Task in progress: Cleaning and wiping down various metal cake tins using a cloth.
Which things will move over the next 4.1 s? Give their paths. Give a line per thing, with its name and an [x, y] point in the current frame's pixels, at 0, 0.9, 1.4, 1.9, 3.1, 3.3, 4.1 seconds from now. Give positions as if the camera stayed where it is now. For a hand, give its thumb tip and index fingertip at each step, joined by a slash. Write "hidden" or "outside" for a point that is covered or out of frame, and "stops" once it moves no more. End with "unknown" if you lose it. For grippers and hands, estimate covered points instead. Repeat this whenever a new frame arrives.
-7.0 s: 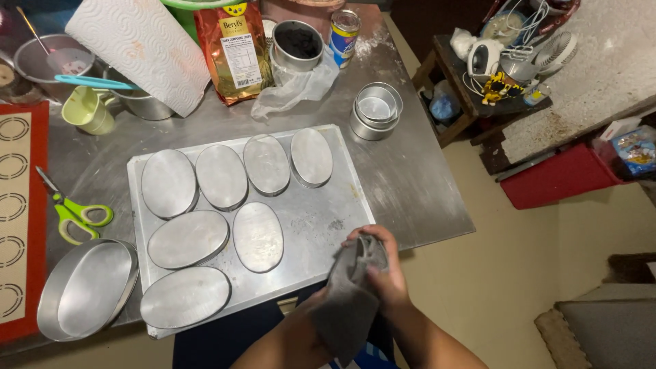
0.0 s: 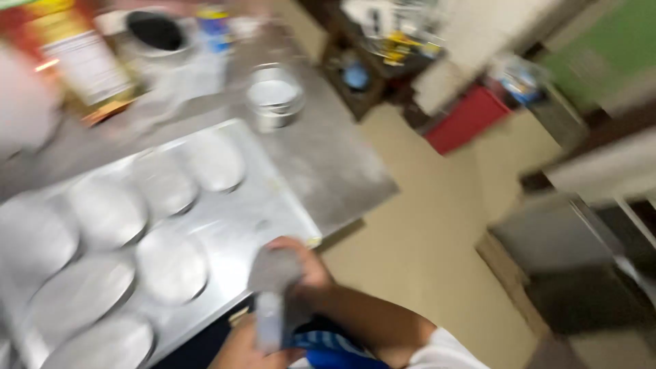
gray cloth: [279, 275] [342, 208] [334, 214] [290, 245] [322, 202] [310, 200] [293, 257]
small oval metal tin: [271, 313] [302, 250] [295, 243] [218, 273] [263, 241] [296, 248] [268, 311]
medium oval metal tin: [171, 262] [171, 262] [174, 265] [144, 289] stops
left hand: outside/[307, 355] [253, 309]/[233, 272] [230, 296]/[204, 256] [251, 299]/[211, 258] [297, 266]/[259, 224] [290, 267]/[282, 234] [238, 304]/[274, 305]
right hand: [294, 298]/[272, 250] [315, 198]/[300, 203] [332, 189]/[311, 195] [295, 221]/[290, 209] [336, 179]/[326, 176] [321, 194]/[315, 184] [288, 272]/[289, 253]

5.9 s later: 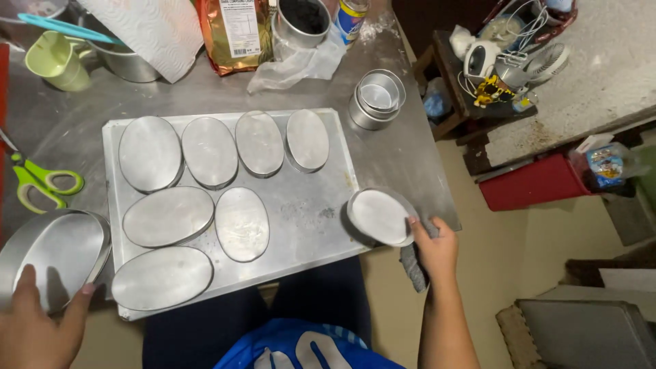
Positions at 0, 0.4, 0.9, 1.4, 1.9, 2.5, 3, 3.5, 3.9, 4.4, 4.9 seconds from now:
gray cloth: [415, 260] [435, 261] [419, 260] [453, 219] [310, 278] [346, 281] [372, 283] [427, 231] [278, 305] [180, 274] [165, 269]
small oval metal tin: [381, 216] [414, 215] [407, 213] [403, 211] [403, 211] [403, 211] [403, 211] [403, 211] [403, 211] [400, 208] [293, 216]
large oval metal tin: [53, 261] [64, 256] [17, 269] [126, 263] [290, 293] [280, 288] [315, 300] [318, 269] [297, 276] [181, 228] [153, 228]
left hand: [86, 291]/[24, 283] [105, 286]/[36, 265] [64, 316]/[17, 310] [178, 301]/[60, 255] [299, 304]/[267, 235] [277, 288]/[242, 223] [260, 296]/[277, 279] [289, 319]/[299, 292] [298, 305]/[295, 287] [161, 324]/[164, 292] [153, 286]/[156, 253]
right hand: [412, 218]/[420, 225] [438, 218]/[443, 227] [425, 221]/[429, 235] [475, 219]/[470, 211] [298, 351]/[276, 301] [306, 348]/[297, 310] [369, 305]/[345, 278] [421, 237]/[415, 214] [342, 341]/[296, 293] [394, 233]/[398, 224] [331, 228]/[315, 223]

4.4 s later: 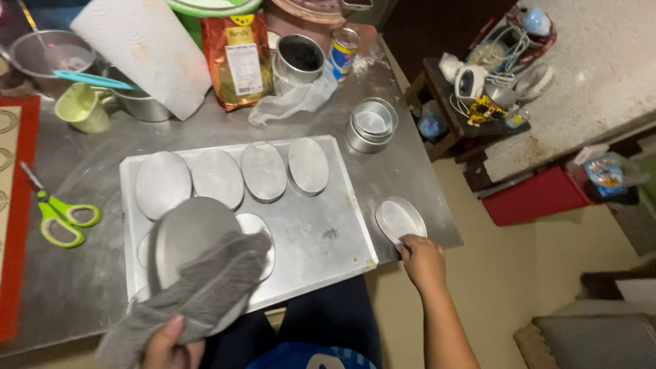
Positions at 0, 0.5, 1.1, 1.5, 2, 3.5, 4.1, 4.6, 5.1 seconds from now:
gray cloth: [195, 297] [184, 290] [216, 285] [281, 300] [358, 249] [366, 257] [330, 262] [329, 276] [375, 242]
small oval metal tin: [401, 221] [305, 234] [290, 236] [281, 228] stops
large oval metal tin: [197, 251] [185, 248] [218, 251] [284, 261] [333, 278] [298, 269] [338, 314] [334, 333] [295, 288]
left hand: [178, 348]/[181, 317] [173, 307]/[175, 276] [212, 298]/[212, 270] [287, 314]/[290, 299] [344, 342]/[342, 315] [264, 307]/[279, 263] [299, 307]/[310, 287] [281, 331]/[304, 290] [245, 292]/[266, 269]
right hand: [398, 246]/[401, 238] [337, 245]/[322, 242] [317, 267]/[319, 236] [346, 268]/[358, 231] [356, 265]/[333, 241] [375, 238]/[358, 231] [341, 271]/[337, 258] [344, 289]/[330, 274] [395, 245]/[369, 233]

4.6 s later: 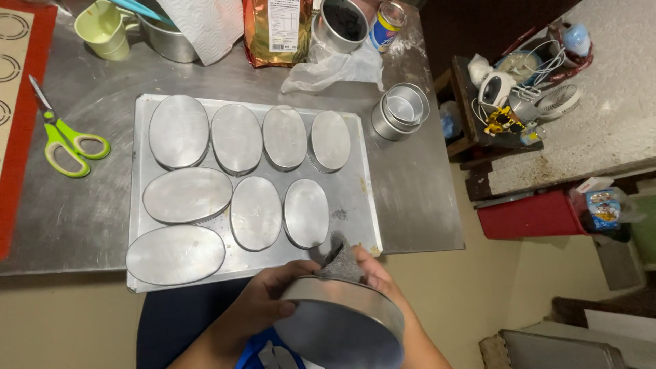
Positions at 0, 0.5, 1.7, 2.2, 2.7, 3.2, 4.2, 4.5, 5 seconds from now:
gray cloth: [342, 262] [393, 238] [368, 259] [357, 255] [357, 272] [413, 231] [330, 241] [331, 251] [337, 252]
large oval metal tin: [340, 320] [309, 269] [291, 209] [286, 207] [296, 216] [300, 233] [302, 277] [310, 287] [324, 288]
left hand: [293, 308]/[317, 272] [261, 263]/[282, 244] [344, 297]/[343, 248] [320, 272]/[336, 245] [308, 283]/[327, 261] [267, 253]/[273, 230] [272, 259]/[277, 228] [295, 268]/[290, 221] [306, 290]/[299, 233]
right hand: [355, 279]/[344, 261] [413, 246]/[388, 228] [393, 282]/[366, 246] [370, 280]/[366, 252] [365, 296]/[357, 256] [459, 233]/[434, 215] [341, 278]/[355, 251] [327, 297]/[343, 260] [353, 274]/[346, 240]

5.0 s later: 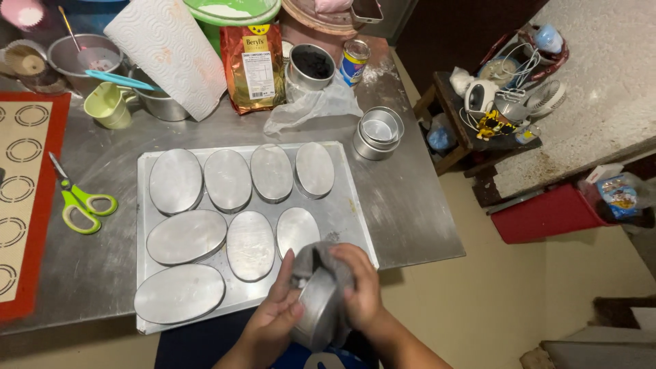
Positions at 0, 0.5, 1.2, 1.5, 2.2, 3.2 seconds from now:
gray cloth: [326, 269] [367, 299] [276, 271] [338, 246] [341, 306] [370, 320]
large oval metal tin: [318, 305] [336, 322] [279, 302] [336, 311] [322, 302] [327, 311]
left hand: [301, 308]/[292, 256] [313, 322]/[334, 295] [265, 330]/[304, 291] [341, 355]/[348, 299] [333, 326]/[313, 297] [272, 311]/[285, 291]
right hand: [342, 287]/[334, 257] [377, 264]/[358, 276] [305, 353]/[296, 295] [364, 299]/[363, 247] [355, 274]/[352, 290] [368, 269]/[354, 284]

